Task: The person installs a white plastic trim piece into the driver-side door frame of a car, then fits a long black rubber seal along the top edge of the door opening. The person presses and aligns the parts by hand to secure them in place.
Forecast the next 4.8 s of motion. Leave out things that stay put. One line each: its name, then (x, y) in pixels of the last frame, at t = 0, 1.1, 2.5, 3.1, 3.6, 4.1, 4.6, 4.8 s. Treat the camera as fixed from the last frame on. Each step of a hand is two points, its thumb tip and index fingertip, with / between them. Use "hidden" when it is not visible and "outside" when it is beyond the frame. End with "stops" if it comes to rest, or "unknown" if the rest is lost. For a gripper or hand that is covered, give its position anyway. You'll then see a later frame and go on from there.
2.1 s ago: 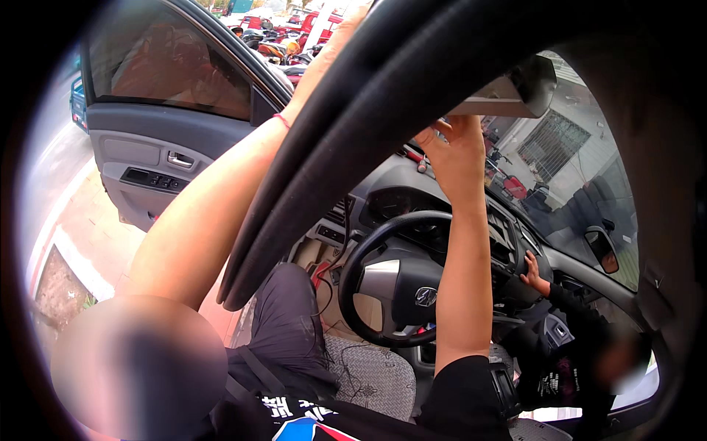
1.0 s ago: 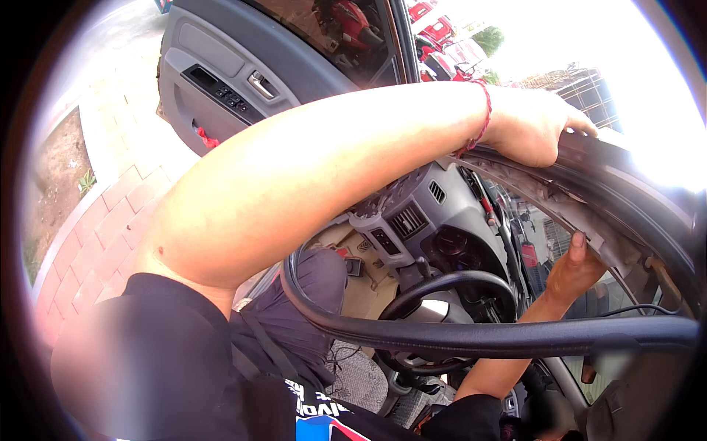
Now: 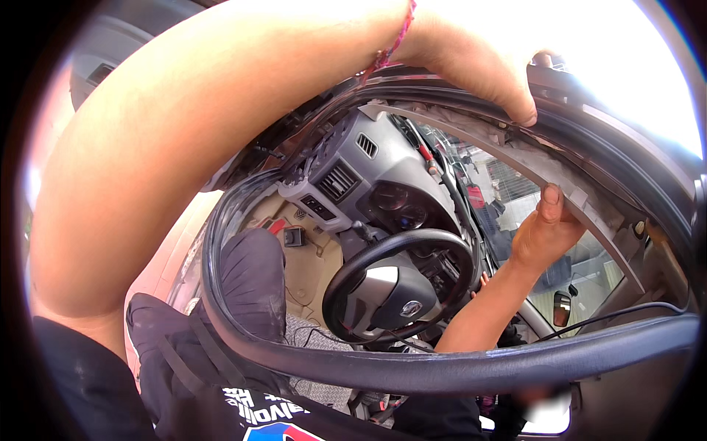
light grey plastic pillar trim: (519, 165) (527, 167) (477, 51) (461, 49) (474, 58) (468, 58) (485, 58) (495, 48)
left hand: (530, 104)/(572, 68) (426, 47)/(500, 17) (579, 100)/(547, 45) (559, 34)/outside (572, 62)/(568, 20) (561, 50)/(577, 20) (499, 58)/(536, 33) (496, 116)/(518, 97)
right hand: (553, 173)/(590, 156) (585, 176)/(604, 167) (410, 89)/(410, 64) (404, 91)/(405, 66) (408, 96)/(403, 73) (402, 116)/(393, 111) (419, 79)/(444, 106) (403, 74)/(429, 98)

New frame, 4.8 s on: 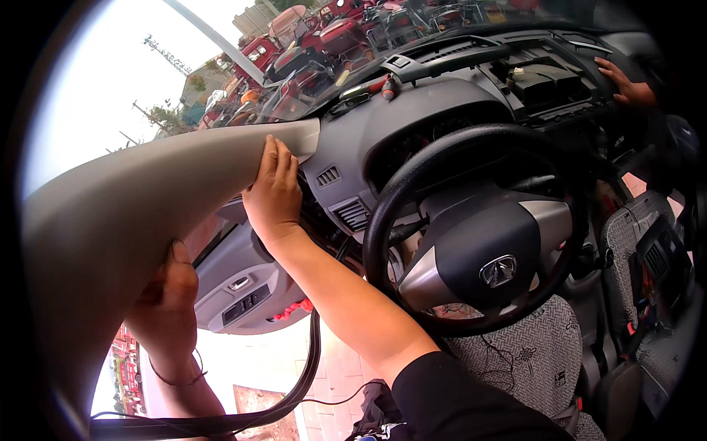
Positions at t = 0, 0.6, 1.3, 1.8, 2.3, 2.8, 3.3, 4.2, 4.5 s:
light grey plastic pillar trim: (155, 193) (156, 152) (166, 140) (177, 155) (190, 123) (181, 156) (193, 160) (175, 152) (182, 164)
left hand: (171, 252)/(152, 229) (196, 178)/(181, 152) (110, 194)/(104, 172) (119, 225)/(99, 198) (190, 175)/(157, 141) (138, 227)/(102, 187) (144, 237)/(104, 201) (124, 201)/(89, 174) (129, 238)/(96, 213)
right hand: (247, 168)/(273, 135) (240, 191)/(265, 118) (175, 151)/(200, 91) (173, 175)/(223, 104) (260, 156)/(303, 138) (265, 145)/(298, 130) (265, 157)/(297, 138) stops

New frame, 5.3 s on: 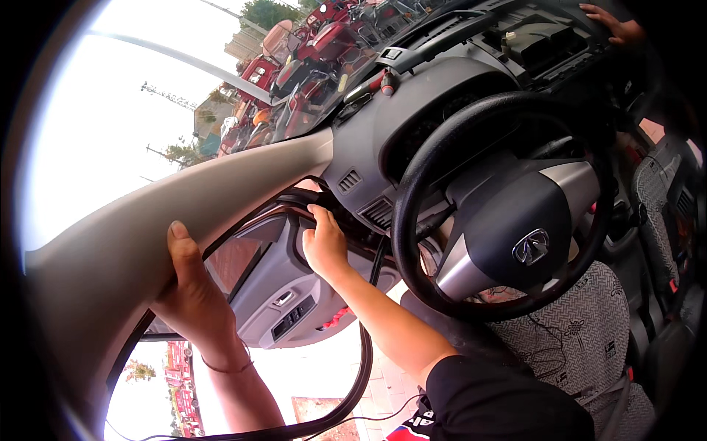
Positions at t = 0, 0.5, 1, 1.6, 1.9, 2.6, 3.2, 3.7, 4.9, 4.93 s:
light grey plastic pillar trim: (177, 207) (164, 224) (71, 276) (105, 252) (108, 247) (158, 241) (187, 237) (168, 235) (162, 300) (163, 301)
left hand: (181, 239)/(161, 224) (224, 245)/(208, 217) (227, 290)/(218, 278) (211, 214)/(203, 190) (219, 236)/(191, 192) (210, 297)/(202, 287) (314, 309)/(304, 296) (256, 281)/(210, 255) (195, 291)/(144, 279) (192, 288)/(137, 278)
right hand: (313, 225)/(312, 203) (233, 253)/(191, 151) unknown

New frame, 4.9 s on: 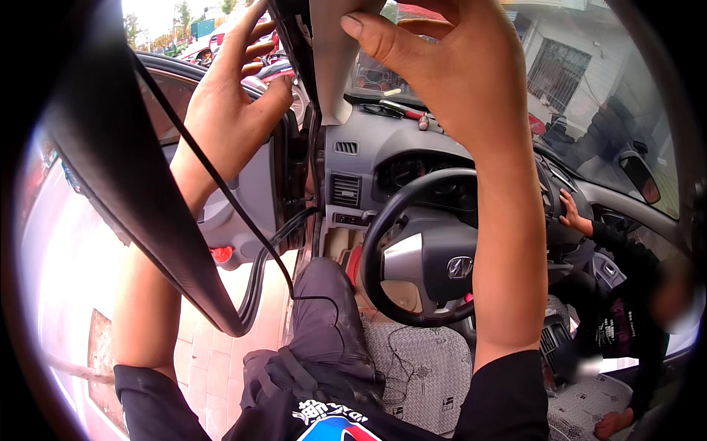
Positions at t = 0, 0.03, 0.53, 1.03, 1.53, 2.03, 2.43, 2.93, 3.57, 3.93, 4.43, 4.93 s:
light grey plastic pillar trim: (335, 44) (329, 45) (332, 0) (338, 7) outside (372, 43) (370, 44) (377, 43) (380, 40) (353, 30) outside outside
left hand: (278, 77)/(266, 10) (282, 72)/(268, 1) (374, 10)/outside (361, 27)/outside (300, 90)/(284, 39) (370, 127)/(349, 57) (365, 95)/(352, 24) (382, 103)/outside (312, 155)/(311, 105) (313, 125)/(304, 79) (257, 69)/(252, 46) (337, 108)/(349, 85)
right hand: (357, 30)/outside (358, 28)/outside (378, 37)/outside outside (242, 24)/outside (390, 5)/outside outside (372, 14)/outside outside outside (331, 4)/outside (371, 24)/outside

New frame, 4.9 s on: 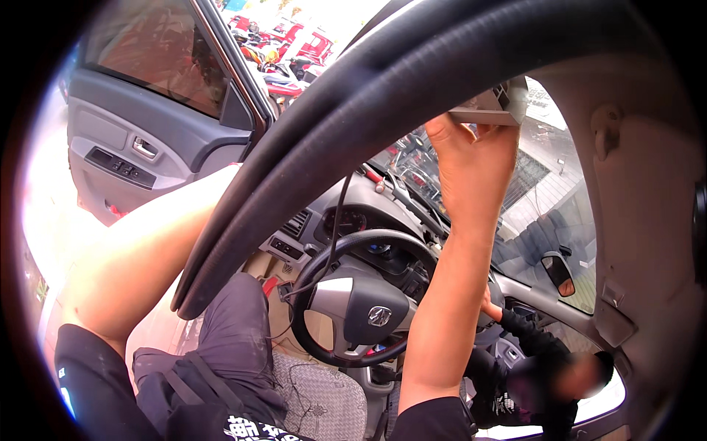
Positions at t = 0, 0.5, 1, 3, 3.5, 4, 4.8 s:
light grey plastic pillar trim: (486, 108) (489, 96) (494, 115) hidden hidden hidden (401, 107)
left hand: (342, 144)/(359, 131) (353, 115)/(350, 85) (346, 134)/(370, 106) unknown
right hand: (418, 103)/(481, 77) (424, 94)/(492, 70) (412, 108)/(474, 74) (411, 294)/(412, 298) (414, 293)/(409, 279) (414, 289)/(416, 287) (401, 118)/(454, 104)

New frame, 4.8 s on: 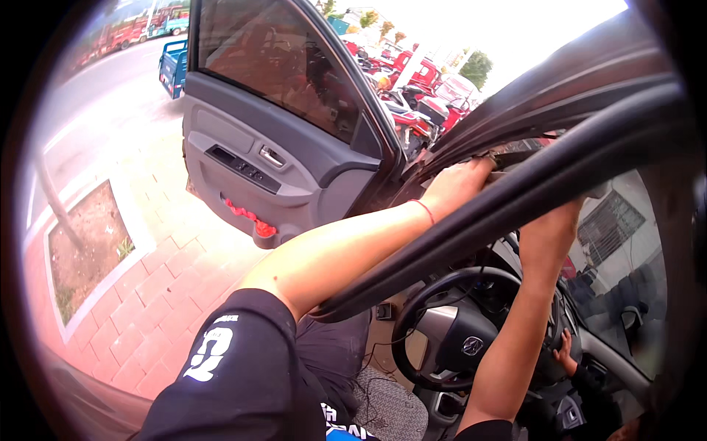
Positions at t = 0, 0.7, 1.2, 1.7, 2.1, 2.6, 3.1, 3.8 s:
light grey plastic pillar trim: (519, 161) (507, 175) (508, 177) (501, 165) (506, 168) (531, 174) (532, 174) (517, 170)
left hand: (485, 183)/(487, 163) (462, 193)/(477, 165) (466, 201)/(476, 163) (443, 218)/(456, 189) (407, 198)/(418, 176) (491, 153)/(489, 89) (493, 145)/(503, 74) (467, 152)/(472, 92)
right hand: (519, 172)/(560, 161) (548, 177)/(570, 165) (557, 177)/(569, 170) (544, 155)/(559, 149) (523, 168)/(543, 155) (509, 176)/(532, 157) (510, 177)/(531, 160) (515, 169)/(534, 156)

